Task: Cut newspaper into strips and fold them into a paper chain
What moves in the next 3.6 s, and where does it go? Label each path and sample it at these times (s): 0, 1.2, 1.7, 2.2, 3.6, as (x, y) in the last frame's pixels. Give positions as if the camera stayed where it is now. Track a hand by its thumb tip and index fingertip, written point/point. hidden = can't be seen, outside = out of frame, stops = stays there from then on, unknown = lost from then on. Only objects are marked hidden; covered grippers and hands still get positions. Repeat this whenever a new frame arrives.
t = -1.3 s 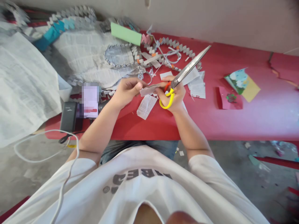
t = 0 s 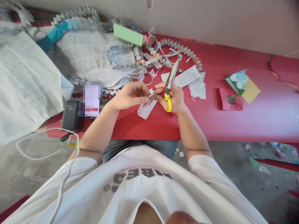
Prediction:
yellow and red handled scissors: (168, 91) hidden (152, 95) (148, 99) (156, 95)
folded newspaper piece: (153, 94) (128, 54) (138, 62) (134, 61) (138, 74)
left hand: (150, 102)/(147, 97) (118, 65)/(118, 77) (121, 66)/(124, 72) (121, 66)/(125, 72) (126, 67)/(126, 73)

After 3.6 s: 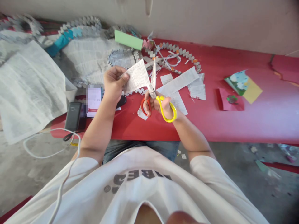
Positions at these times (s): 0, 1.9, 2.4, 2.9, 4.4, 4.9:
yellow and red handled scissors: (154, 95) (197, 77) (209, 69) hidden (153, 93) (153, 91)
folded newspaper piece: (137, 76) (149, 103) (143, 108) stops
long newspaper strip: (178, 83) (178, 83) (186, 69) (191, 64) (139, 49) (146, 63)
left hand: (125, 69)/(126, 76) (143, 103)/(145, 103) (143, 105)/(140, 103) (152, 91)/(150, 85) (114, 58)/(118, 76) (123, 68)/(126, 79)
right hand: (168, 98)/(146, 101) (183, 80)/(190, 79) (191, 68)/(197, 73) unknown

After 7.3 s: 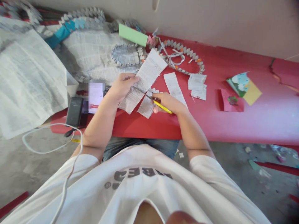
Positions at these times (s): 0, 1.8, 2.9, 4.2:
yellow and red handled scissors: (152, 100) (154, 101) (186, 89) (170, 79)
long newspaper strip: (143, 81) hidden (149, 100) (149, 83)
right hand: (151, 109)/(154, 104) (149, 108)/(156, 107) (192, 92)/(181, 96) (162, 84)/(162, 80)

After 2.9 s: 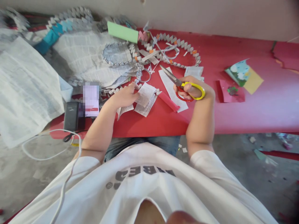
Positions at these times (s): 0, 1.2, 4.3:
yellow and red handled scissors: (180, 83) (163, 74) (160, 90)
long newspaper strip: (145, 98) (142, 81) (133, 64)
left hand: (139, 95)/(140, 90) (136, 75)/(136, 79) (127, 66)/(124, 74)
right hand: (186, 86)/(177, 91) (154, 80)/(156, 76) (183, 75)/(153, 96)

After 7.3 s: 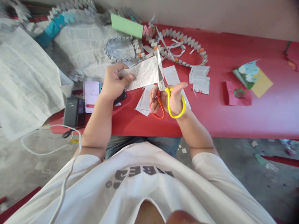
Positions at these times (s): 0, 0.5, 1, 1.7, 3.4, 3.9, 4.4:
yellow and red handled scissors: hidden (202, 65) (179, 75) (180, 68) (184, 78) (189, 79) (190, 63)
long newspaper strip: (141, 73) (145, 76) (151, 98) stops
long newspaper strip: (174, 82) (174, 82) (174, 82) (176, 84) (154, 72) (145, 80) (131, 67)
left hand: (135, 73)/(130, 76) (139, 82)/(142, 75) (147, 105)/(149, 99) (148, 96)/(145, 96) (132, 75)/(121, 64) (144, 88)/(143, 87) (120, 71)/(117, 67)

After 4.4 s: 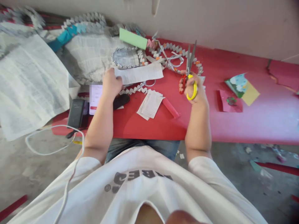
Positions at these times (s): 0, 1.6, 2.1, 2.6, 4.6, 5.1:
yellow and red handled scissors: (189, 73) (173, 85) (164, 91) (158, 99) hidden (160, 101)
long newspaper strip: (139, 74) (182, 54) (161, 71) (145, 85) (143, 96) (146, 95)
left hand: (125, 76)/(122, 73) (141, 79)/(140, 77) unknown
right hand: (192, 77)/(182, 74) (169, 89)/(165, 88) (157, 98)/(161, 93) (155, 109)/(151, 102) unknown

